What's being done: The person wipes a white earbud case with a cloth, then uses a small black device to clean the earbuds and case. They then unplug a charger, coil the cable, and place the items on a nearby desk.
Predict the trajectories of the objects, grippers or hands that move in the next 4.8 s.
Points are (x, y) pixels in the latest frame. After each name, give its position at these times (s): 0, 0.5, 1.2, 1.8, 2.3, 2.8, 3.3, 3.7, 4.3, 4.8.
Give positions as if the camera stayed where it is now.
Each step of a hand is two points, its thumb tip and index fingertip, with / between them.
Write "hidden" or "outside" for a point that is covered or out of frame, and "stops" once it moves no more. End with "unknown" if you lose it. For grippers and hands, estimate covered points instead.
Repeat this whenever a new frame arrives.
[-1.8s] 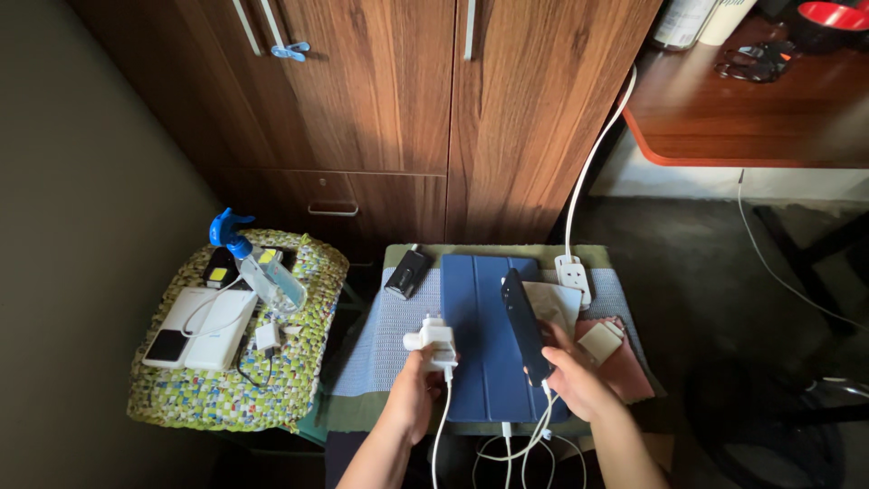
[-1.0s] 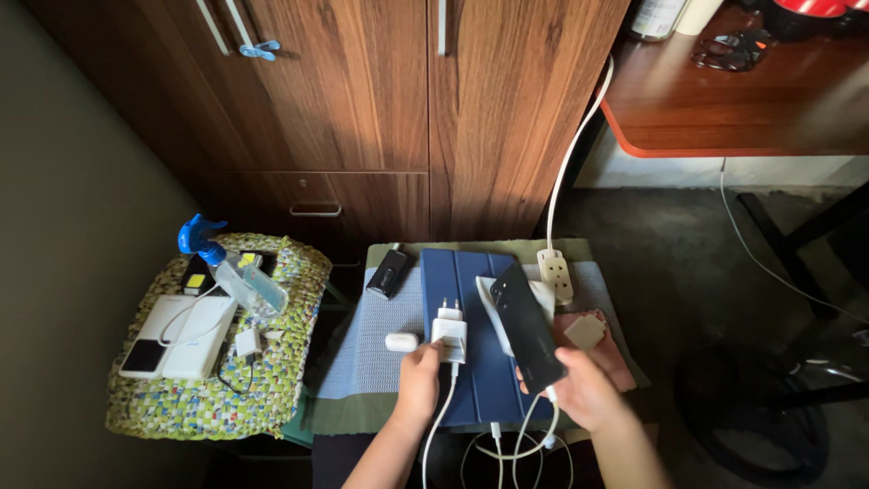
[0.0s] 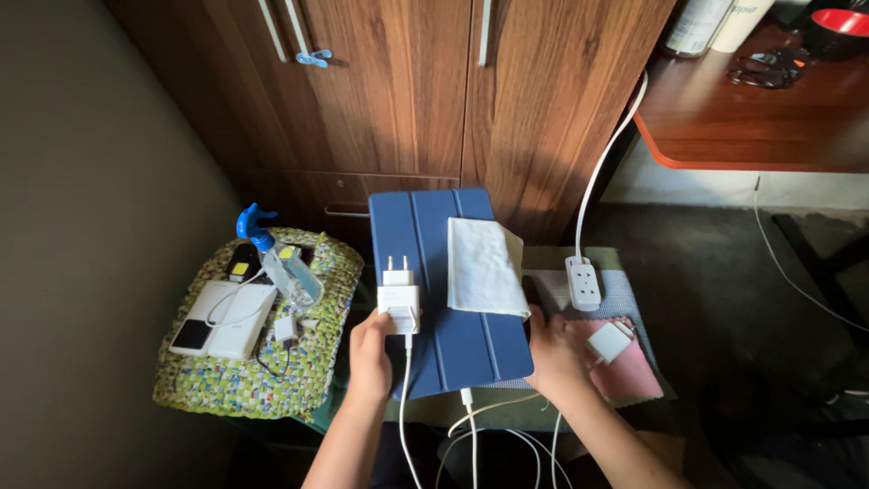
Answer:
black smartphone: (567, 314) (538, 328) (538, 328) (538, 328) (538, 328) (538, 328) (538, 328) hidden hidden hidden
tablet in blue cover: (447, 292) (456, 276) (451, 288) (450, 298) (441, 294) (464, 306) (491, 312) (522, 305) (504, 314) (504, 314)
white charger with printed label: (398, 306) (416, 291) (408, 301) (410, 310) (397, 306) (409, 315) (376, 321) (358, 338) (403, 316) (339, 312)
white USB charging cable: (403, 435) (419, 444) (406, 455) (417, 449) (411, 455) (405, 463) (386, 473) (355, 475) (437, 473) (438, 438)
thin white phone cable: (509, 403) (549, 388) (541, 407) (559, 466) (555, 460) (591, 406) stops
light blue cloth: (485, 268) (492, 253) (488, 275) (487, 278) (477, 275) (499, 291) (522, 296) (553, 287) (533, 300) (533, 300)
left hand: (383, 317)/(410, 306) (404, 302)/(424, 291) (392, 312)/(418, 306) (395, 318)/(420, 314) (382, 315)/(408, 307) (390, 326)/(421, 322) (354, 330)/(389, 319) (334, 345)/(372, 327) (387, 330)/(420, 334) (337, 337)/(376, 326)
right hand: (524, 351)/(536, 313) (504, 452)/(507, 435) (581, 338)/(565, 324) (544, 375)/(566, 379) (545, 361)/(562, 361) (536, 343)/(512, 340) (542, 341)/(529, 333) (573, 333)/(560, 325) (554, 367)/(558, 370) outside/(456, 467)

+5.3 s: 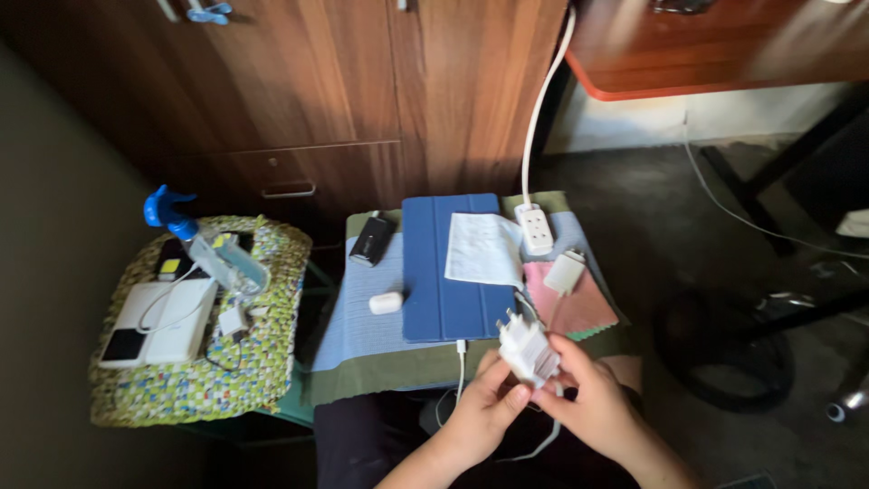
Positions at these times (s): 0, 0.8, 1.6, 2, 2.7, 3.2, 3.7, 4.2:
white charger with printed label: (528, 352) (502, 386) (210, 307) (277, 337) (395, 338) (395, 365) (384, 374) (494, 260)
white USB charging cable: (547, 437) (515, 414) (386, 326) (434, 227) (436, 201) (445, 234) (484, 281) (470, 187)
left hand: (527, 392)/(533, 361) (513, 408)/(493, 357) (231, 316)/(181, 316) (268, 347)/(238, 308) (380, 339)/(371, 329) (382, 360)/(372, 356) (363, 358)/(362, 343) (453, 271)/(447, 243)
right hand: (531, 390)/(540, 337) (520, 411)/(506, 376) (455, 408)/(458, 406) (528, 275)/(516, 273) (402, 127)/(394, 130) (395, 187)/(377, 187) (496, 210)/(475, 206) (501, 273)/(498, 235)

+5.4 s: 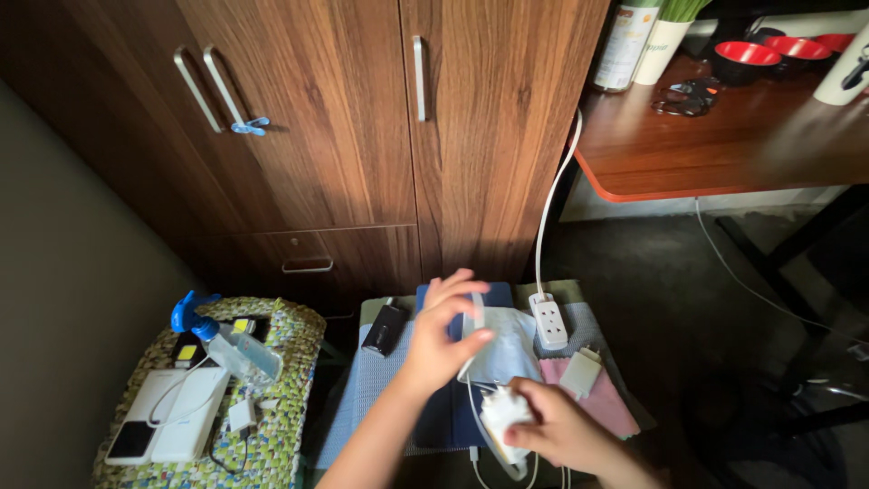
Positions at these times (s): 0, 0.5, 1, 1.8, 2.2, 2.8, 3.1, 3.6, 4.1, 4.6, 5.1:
white charger with printed label: (506, 418) (482, 326) (480, 335) (475, 326) (478, 322) stops
white USB charging cable: (472, 380) (490, 390) (485, 392) stops
light blue cloth: (502, 346) (502, 346) (502, 346) (522, 327) (513, 322) (349, 456) (369, 460) (387, 417) (383, 416) (372, 417) (372, 417)
white earbud case: (396, 402) (396, 402) (396, 402) (396, 402) (396, 402) (396, 402) (390, 401) (392, 365) (384, 409) stops
left hand: (492, 332)/(473, 316) (462, 300)/(471, 296) (463, 329)/(437, 305) (470, 338)/(455, 309) (467, 325)/(452, 307) (336, 447)/(324, 414) (345, 446)/(336, 414) (358, 398)/(351, 366) (343, 420)/(331, 402) (494, 462)/(476, 466) (477, 451)/(468, 460)
right hand: (503, 436)/(499, 399) (483, 326)/(482, 330) (496, 314)/(500, 326) (529, 306)/(528, 300) (531, 314)/(501, 309) (381, 460)/(374, 443) (409, 432)/(399, 412) (408, 374)/(395, 350) (419, 400)/(408, 367) (503, 452)/(502, 437) (495, 454)/(487, 435)

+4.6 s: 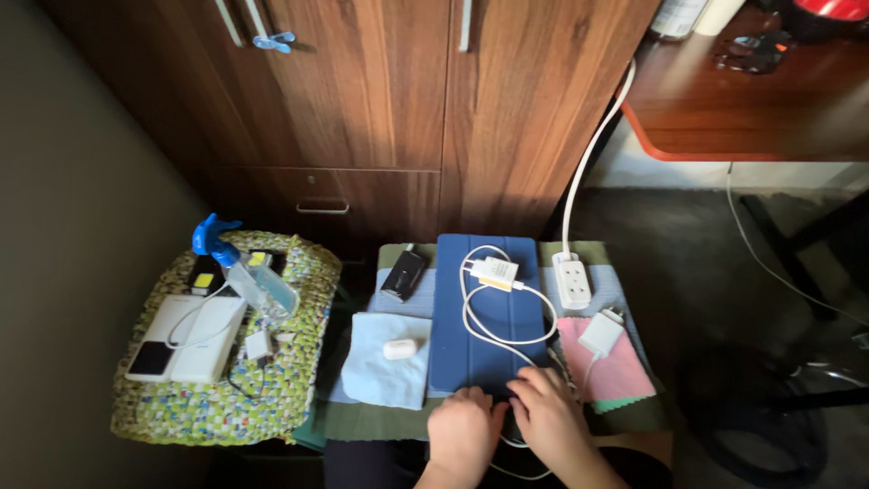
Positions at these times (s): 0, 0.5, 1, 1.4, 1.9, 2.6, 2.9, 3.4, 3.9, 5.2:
white charger with printed label: (497, 273) (497, 273) (497, 273) (497, 273) (497, 273) (497, 273) (497, 273) (502, 258) (501, 259) (527, 291)
white USB charging cable: (502, 340) (506, 346) (510, 346) (509, 347) (505, 345) (510, 330) (516, 327) (521, 325) (521, 320) (503, 344)
left hand: (502, 408)/(483, 411) (485, 397)/(476, 405) (486, 399)/(477, 411) (491, 403)/(474, 410) (487, 396)/(476, 412) (492, 408)/(479, 420) (483, 363)/(473, 368) (509, 299)/(502, 300) (507, 293)/(502, 293) (431, 337)/(430, 304)
right hand: (514, 400)/(513, 386) (505, 400)/(498, 382) (501, 403)/(497, 381) (502, 400)/(497, 382) (500, 396)/(489, 377) (498, 387)/(490, 370) (509, 369)/(505, 351) (516, 276)/(519, 273) (519, 278)/(514, 269) (563, 292)/(563, 289)

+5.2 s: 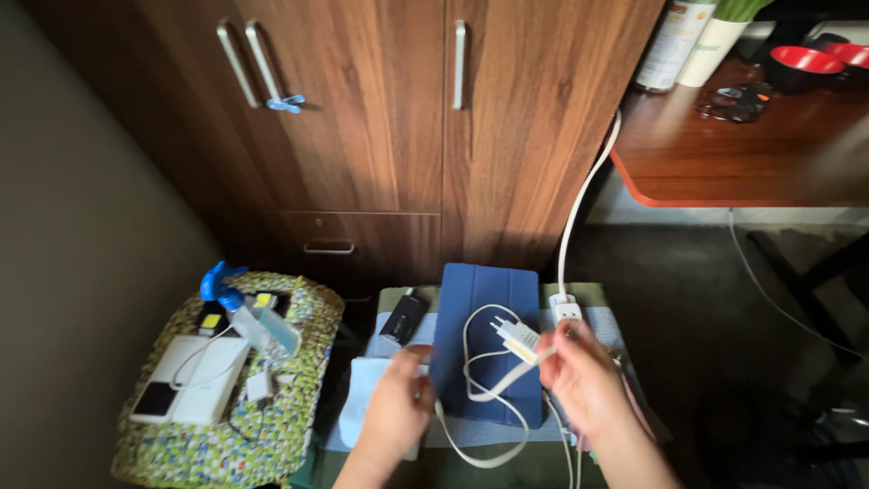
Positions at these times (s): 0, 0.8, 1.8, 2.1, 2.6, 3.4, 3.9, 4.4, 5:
white charger with printed label: (521, 340) (554, 360) (568, 380) stops
white USB charging cable: (496, 395) (485, 391) (441, 349) (439, 396) (449, 403) (404, 348) (376, 305) (367, 487) outside
left hand: (429, 382)/(429, 348) (467, 466)/(461, 461) (257, 376)/(283, 382) (380, 388)/(381, 386) (432, 371)/(429, 386) (315, 345)/(341, 364) (263, 366)/(303, 341) (331, 472)/(360, 467) outside
right hand: (562, 338)/(562, 335) (557, 385)/(562, 345) (570, 351)/(572, 343) (484, 400)/(488, 399) (534, 469)/(464, 431) (608, 355)/(616, 366) (609, 346)/(610, 340) (380, 443)/(396, 468) (305, 450)/(298, 436)

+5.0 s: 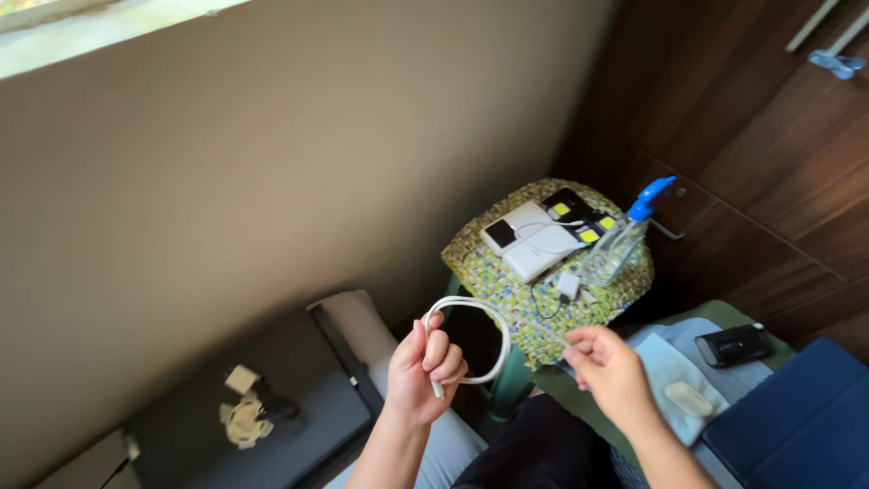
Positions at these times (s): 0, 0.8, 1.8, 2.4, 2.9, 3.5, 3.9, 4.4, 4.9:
white USB charging cable: (468, 340) outside outside outside outside outside outside outside outside
left hand: (413, 317)/(434, 325) (737, 459)/outside (749, 421)/(772, 444) (761, 443)/(782, 479) (769, 460)/(785, 432) outside outside outside outside
right hand: (566, 351)/(565, 337) outside/(782, 485) outside/(818, 485) outside outside outside outside outside outside

